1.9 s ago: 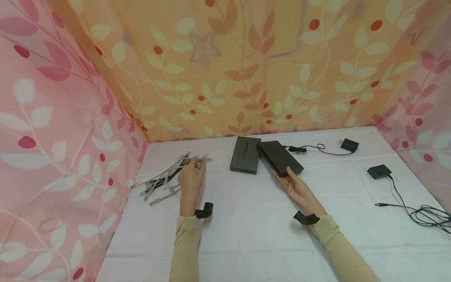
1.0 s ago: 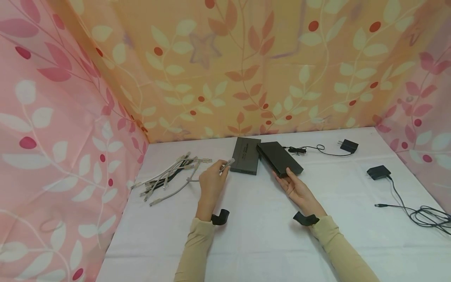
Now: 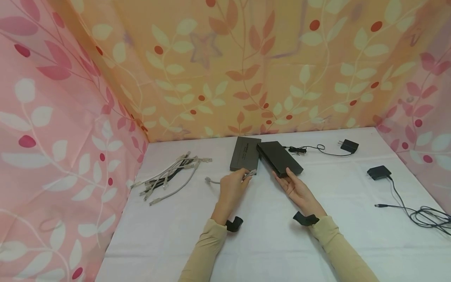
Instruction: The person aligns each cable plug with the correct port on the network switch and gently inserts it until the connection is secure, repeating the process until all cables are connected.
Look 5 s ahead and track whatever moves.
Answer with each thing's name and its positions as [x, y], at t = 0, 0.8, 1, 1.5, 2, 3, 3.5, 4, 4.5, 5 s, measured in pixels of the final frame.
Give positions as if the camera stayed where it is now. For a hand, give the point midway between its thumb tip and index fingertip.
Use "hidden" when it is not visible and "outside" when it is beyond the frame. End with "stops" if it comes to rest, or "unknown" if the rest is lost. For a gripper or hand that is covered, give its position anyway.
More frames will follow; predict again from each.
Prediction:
short gray ethernet cable: [228, 183] [241, 183] [243, 182] [248, 180] [250, 179] [253, 178] [254, 180] [254, 182] [257, 182] [257, 180]
left hand: [250, 176] [264, 180] [266, 179] [272, 177] [274, 177] [276, 178] [277, 178] [276, 180] [261, 182] [245, 177]

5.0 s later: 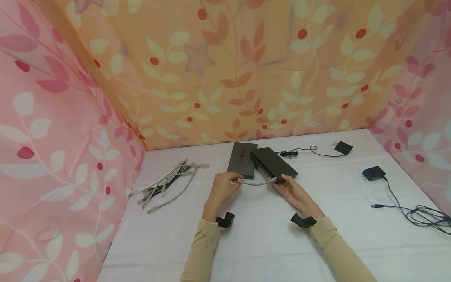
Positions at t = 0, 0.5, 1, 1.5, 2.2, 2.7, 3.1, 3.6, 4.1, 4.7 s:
long gray ethernet cable: [178, 195] [178, 195] [178, 195] [178, 195] [176, 198] [176, 198] [178, 197] [181, 193] [183, 187] [188, 181]
left hand: [241, 181] [235, 180] [220, 176] [196, 173] [192, 176] [194, 177] [197, 175] [205, 174] [206, 170] [209, 166]

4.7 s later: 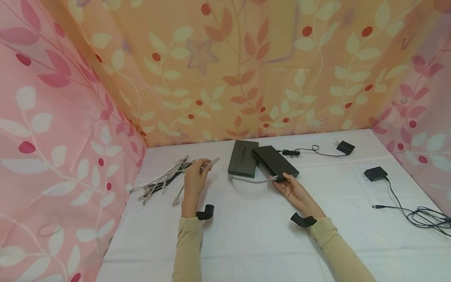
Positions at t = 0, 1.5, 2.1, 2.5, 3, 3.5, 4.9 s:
long gray ethernet cable: [189, 179] [216, 187] [220, 184] [229, 188] [252, 181] [254, 179] [261, 184]
left hand: [210, 164] [241, 173] [247, 173] [256, 175] [263, 176] [264, 175] [267, 183]

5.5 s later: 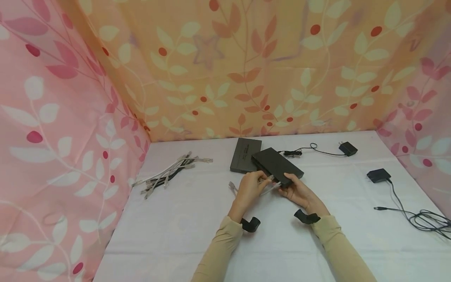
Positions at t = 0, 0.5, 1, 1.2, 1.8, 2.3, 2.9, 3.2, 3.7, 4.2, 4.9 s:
long gray ethernet cable: [264, 183] [266, 182] [264, 182] [264, 183] [244, 201] stops
left hand: [270, 182] [271, 180] [271, 181] [270, 181] [239, 170] [218, 168] [196, 167] [187, 166] [184, 167] [186, 168] [189, 169]

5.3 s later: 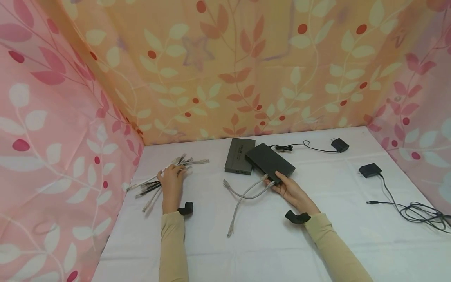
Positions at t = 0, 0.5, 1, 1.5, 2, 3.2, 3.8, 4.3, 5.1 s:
light gray ethernet cable: [163, 185] [170, 183] [179, 187] [191, 185] [203, 184] [220, 184] [229, 182] stops
left hand: [184, 170] [190, 168] [202, 171] [214, 172] [229, 176] [248, 180] [253, 179] stops

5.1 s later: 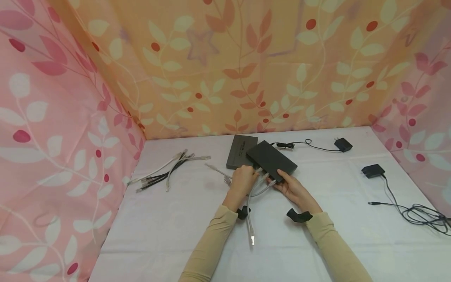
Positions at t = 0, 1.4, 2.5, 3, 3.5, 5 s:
curved gray ethernet cable: [180, 161] [180, 161] [180, 161] [180, 161] [180, 160] [189, 159]
left hand: [257, 176] [256, 172] [214, 158] [206, 154] [203, 158] [207, 156]

